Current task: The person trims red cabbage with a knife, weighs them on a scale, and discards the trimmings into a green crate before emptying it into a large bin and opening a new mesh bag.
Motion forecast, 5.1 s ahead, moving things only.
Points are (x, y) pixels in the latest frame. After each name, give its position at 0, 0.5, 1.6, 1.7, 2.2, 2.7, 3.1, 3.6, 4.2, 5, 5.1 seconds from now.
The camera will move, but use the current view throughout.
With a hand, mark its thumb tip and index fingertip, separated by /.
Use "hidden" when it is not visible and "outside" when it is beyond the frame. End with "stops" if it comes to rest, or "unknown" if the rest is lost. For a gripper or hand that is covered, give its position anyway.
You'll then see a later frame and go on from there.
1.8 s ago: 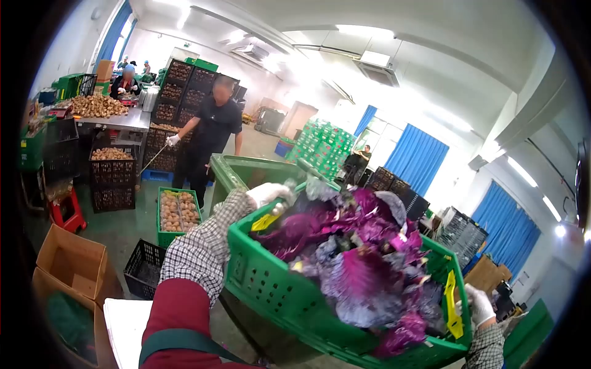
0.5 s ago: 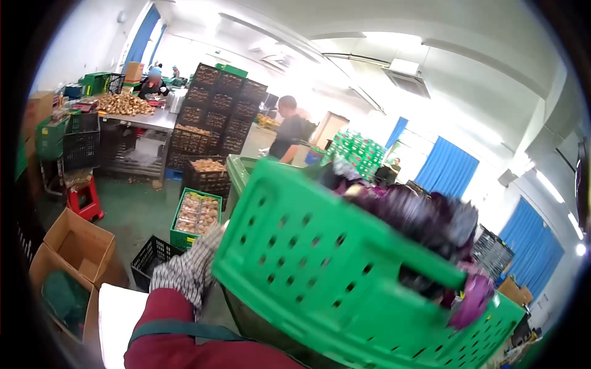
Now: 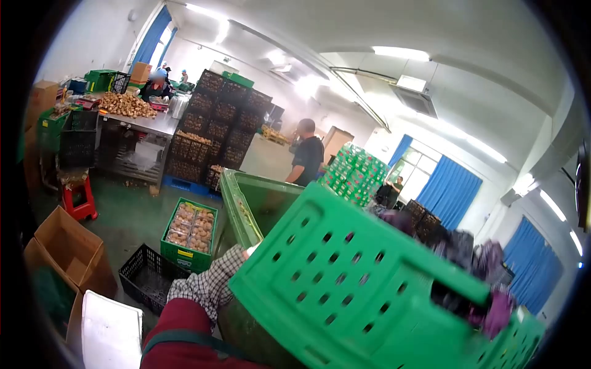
green plastic crate with yellow handles: (379, 291) (401, 294) (395, 239) (395, 237) (411, 269) (428, 335) hidden hidden hidden hidden hidden
pile of red cabbage trimmings: (452, 254) hidden (332, 316) hidden hidden hidden hidden hidden hidden hidden hidden
left hand: (298, 217)/(308, 227) (325, 215)/(336, 222) (344, 137)/(356, 144) (341, 127)/(355, 136) (336, 114)/(362, 122) (394, 138)/(423, 142) (449, 164)/(485, 162) unknown
right hand: (503, 339)/(496, 333) (508, 282)/(497, 284) (513, 245)/(506, 248) (520, 246)/(516, 246) (564, 268)/(552, 286) unknown

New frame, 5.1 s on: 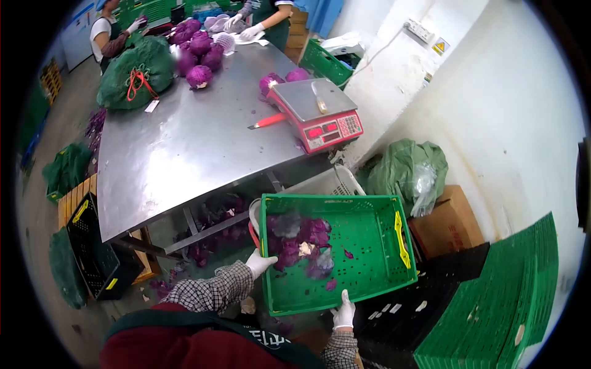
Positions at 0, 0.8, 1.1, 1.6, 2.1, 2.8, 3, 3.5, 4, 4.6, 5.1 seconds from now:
green plastic crate with yellow handles: (336, 251) (265, 197) stops
dark green crate with yellow handles: (100, 251) (100, 251) (100, 251) (100, 251) (95, 243) (79, 237) (62, 253) (64, 310) (81, 337) (87, 331) (86, 331)

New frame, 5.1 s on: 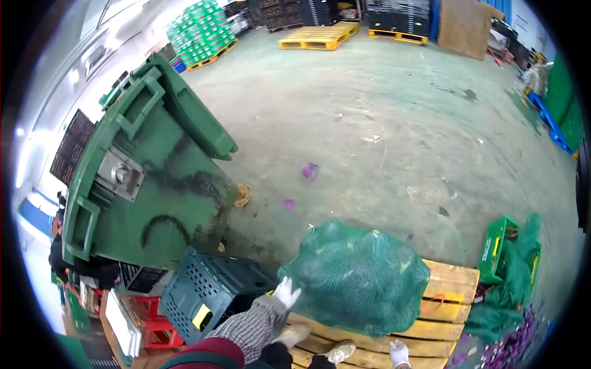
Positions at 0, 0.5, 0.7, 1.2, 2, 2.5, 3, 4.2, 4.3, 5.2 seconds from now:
green mesh bag of red cabbages: (356, 279) (359, 276) (359, 275) (355, 290) (364, 334) outside hidden hidden hidden hidden
left hand: (299, 292)/(288, 279) (318, 258)/(308, 261) (310, 256)/(301, 261) (304, 275)/(299, 278) (309, 309)/(310, 307) outside unknown
right hand: (386, 345)/(390, 344) (393, 303)/(403, 300) (403, 301)/(404, 301) (380, 343)/(381, 343) outside outside unknown

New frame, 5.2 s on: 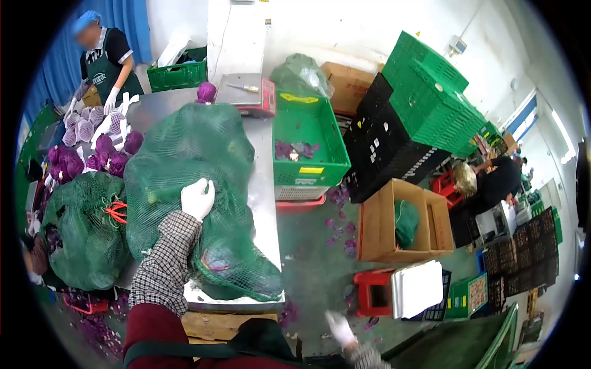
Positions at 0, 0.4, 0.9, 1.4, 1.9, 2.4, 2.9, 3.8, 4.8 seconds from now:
green mesh bag of red cabbages: (199, 189) (209, 192) (210, 195) (225, 162) (209, 159) (203, 182) (206, 201) (204, 212) (202, 199)
red utility cutter: (235, 121) (235, 121) (235, 121) (235, 121) (235, 121) (230, 118) (247, 127) (242, 251) (250, 98)
left hand: (211, 182)/(204, 190) (209, 182)/(201, 194) (193, 207)/(182, 220) (269, 147)/(258, 152) (211, 204)/(196, 200) (217, 252)/(201, 275) (214, 267)/(202, 299) (228, 277)/(212, 302) (225, 274)/(211, 301)
right hand: (327, 318)/(326, 315) (369, 282)/(366, 272) (366, 268)/(339, 279) (435, 188)/(436, 201) (271, 131)/(267, 129) (233, 130)/(229, 127) (256, 129)/(249, 124) (247, 236)/(232, 242) (261, 99)/(248, 91)

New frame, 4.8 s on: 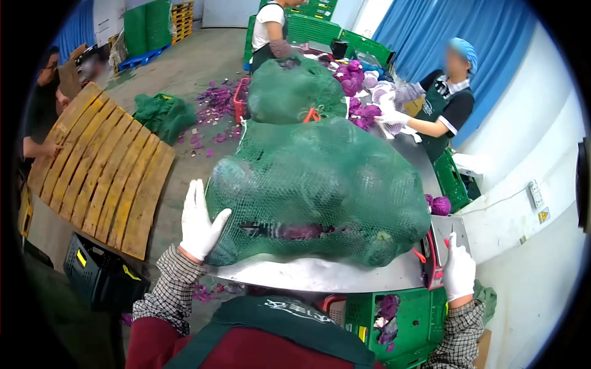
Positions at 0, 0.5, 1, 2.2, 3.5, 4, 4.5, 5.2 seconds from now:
green mesh bag of red cabbages: (316, 194) (334, 191) (339, 189) (350, 191) (339, 190) (336, 195) stops
red utility cutter: (448, 243) (353, 229) (393, 231) (446, 198) (426, 199) (425, 232) (415, 244) (415, 244)
wooden-handled knife: (454, 244) (454, 244) (454, 244) (454, 244) (454, 244) (454, 244) (453, 235) (417, 272)
red cabbage head: hidden hidden hidden (406, 220) (406, 220) (406, 220) (413, 246) (398, 274)
left hand: (226, 211)/(198, 181) (314, 215)/(349, 189) (364, 185)/(364, 181) (358, 124)/(360, 121) (407, 155)/(399, 155) (423, 195)/(424, 177) (421, 263)/(429, 238) (388, 284)/(407, 262)
right hand: (449, 257)/(456, 235) (365, 239)/(366, 222) (406, 242)/(403, 223) (452, 202)/(449, 195) (431, 202)/(432, 199) (423, 238)/(427, 228) (453, 240)/(462, 233) (413, 277)/(405, 274)

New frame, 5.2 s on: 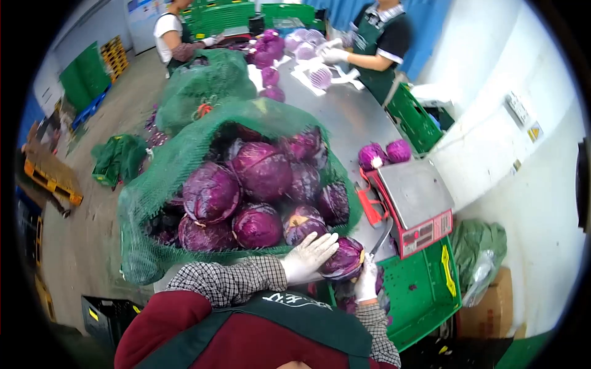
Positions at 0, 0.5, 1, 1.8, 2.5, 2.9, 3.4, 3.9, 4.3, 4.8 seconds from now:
wooden-handled knife: (380, 243) (382, 269) (366, 273) (370, 268) (382, 253) (379, 257) (381, 247) (390, 274) (409, 320) (376, 247)
red cabbage head: (340, 258) (353, 255) (357, 253) (360, 251) (358, 258) (359, 259) (363, 258) (349, 260) (344, 262) (350, 259)
purple cabbage leaf: hidden hidden hidden hidden hidden hidden hidden (371, 277) (391, 316) (408, 316)
left hand: (325, 275)/(339, 245) (351, 275)/(363, 233) (357, 271)/(367, 230) (362, 268)/(368, 230) (351, 283)/(366, 236) (354, 278)/(369, 238) (361, 276)/(369, 239) (337, 280)/(354, 238) (334, 282)/(353, 245) (337, 268)/(368, 231)
right hand: (368, 255)/(359, 252) (360, 287)/(368, 277) (356, 292)/(357, 290) (368, 273)/(368, 275) (369, 271)/(378, 261) (363, 277)/(368, 266) (374, 262)/(378, 256) (373, 290)/(385, 281) (395, 328)/(404, 327) (362, 260)/(373, 248)

